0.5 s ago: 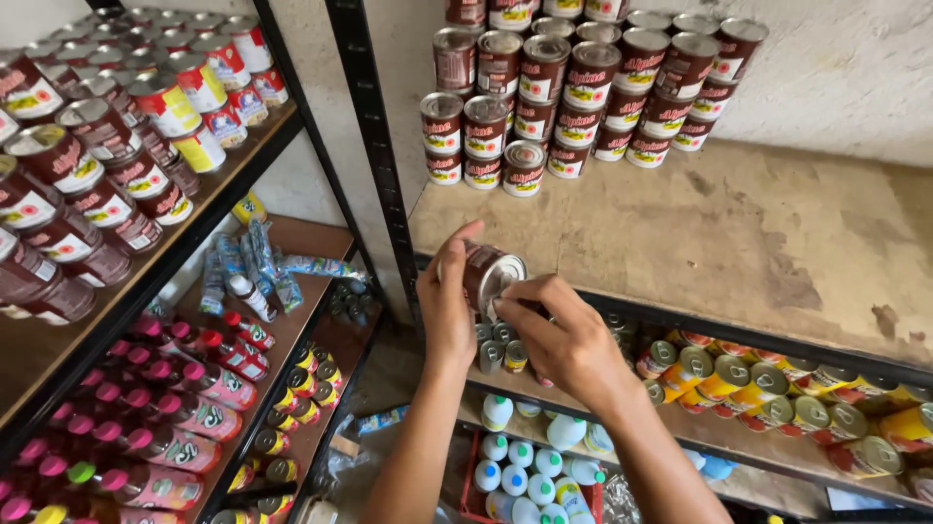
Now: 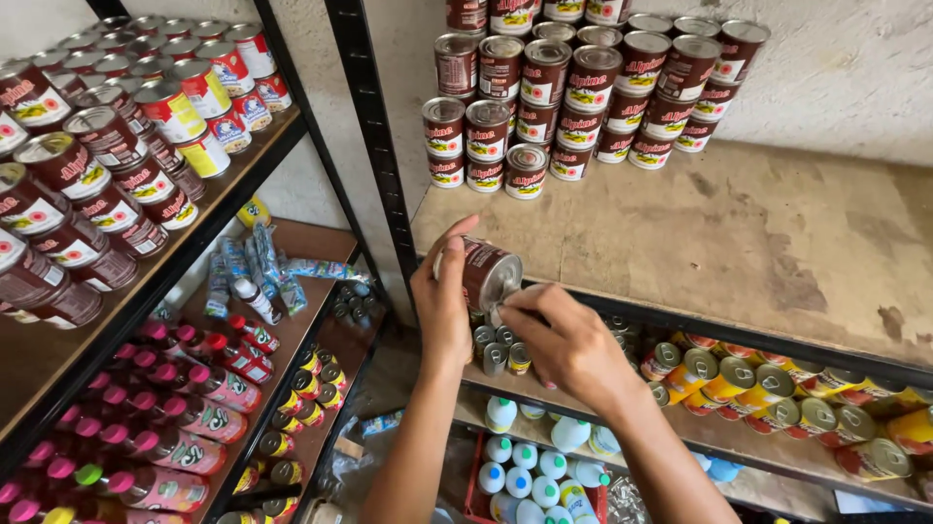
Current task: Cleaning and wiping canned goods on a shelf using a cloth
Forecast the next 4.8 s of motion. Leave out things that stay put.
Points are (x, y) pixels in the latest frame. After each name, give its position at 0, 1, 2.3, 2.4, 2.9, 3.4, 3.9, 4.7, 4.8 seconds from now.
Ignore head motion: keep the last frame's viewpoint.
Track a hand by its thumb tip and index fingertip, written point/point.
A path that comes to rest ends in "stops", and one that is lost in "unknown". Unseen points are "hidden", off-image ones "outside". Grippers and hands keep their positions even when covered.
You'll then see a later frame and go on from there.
maroon Alpine milk can: (484, 274) (484, 288) (496, 255) (488, 242) (458, 233) (459, 232) (453, 216) (467, 233) (466, 228)
small whitish wiping cloth: (503, 298) (490, 297) (514, 229) (494, 263) (463, 254) (472, 199) (480, 232) (486, 237) (479, 280)
left hand: (462, 241)/(475, 221) (467, 264)/(471, 248) (495, 231)/(487, 201) (481, 219)/(472, 196) (439, 207)/(434, 196) (444, 206)/(457, 188) (428, 193)/(458, 180) (443, 191)/(481, 188) (428, 181)/(466, 177)
right hand: (524, 318)/(505, 319) (501, 304)/(495, 301) (525, 240)/(521, 230) (514, 275)/(509, 270) (485, 271)/(480, 273) (500, 200)/(488, 201) (500, 227)/(493, 226) (513, 253)/(507, 264) (516, 272)/(497, 278)

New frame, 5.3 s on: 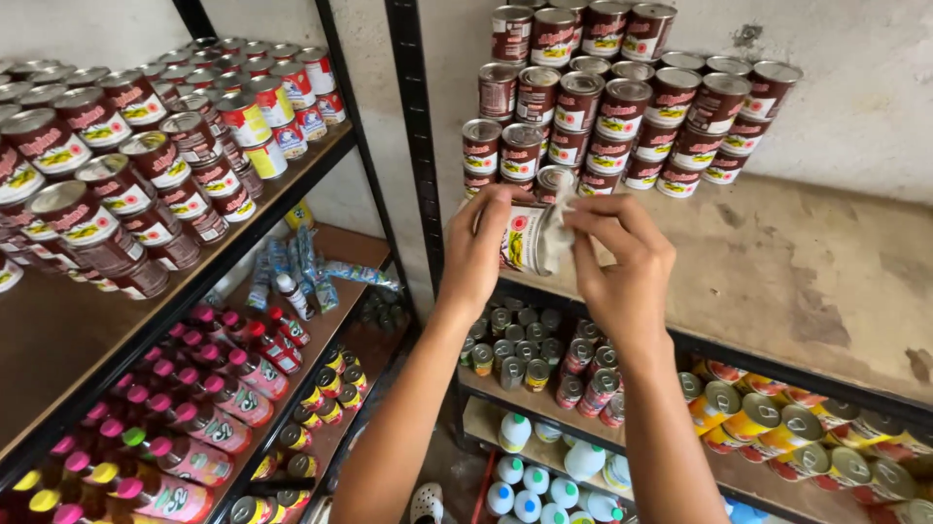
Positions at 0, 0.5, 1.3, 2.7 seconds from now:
maroon Alpine milk can: (525, 239) (534, 238) (532, 261) outside
small whitish wiping cloth: (557, 221) (560, 254) (562, 258) (65, 290)
left hand: (512, 198)/(536, 202) (519, 200)/(542, 202) (531, 231)/(535, 213) outside
right hand: (576, 225)/(563, 224) (563, 273)/(558, 271) (573, 257)/(566, 250) (72, 279)/(25, 257)

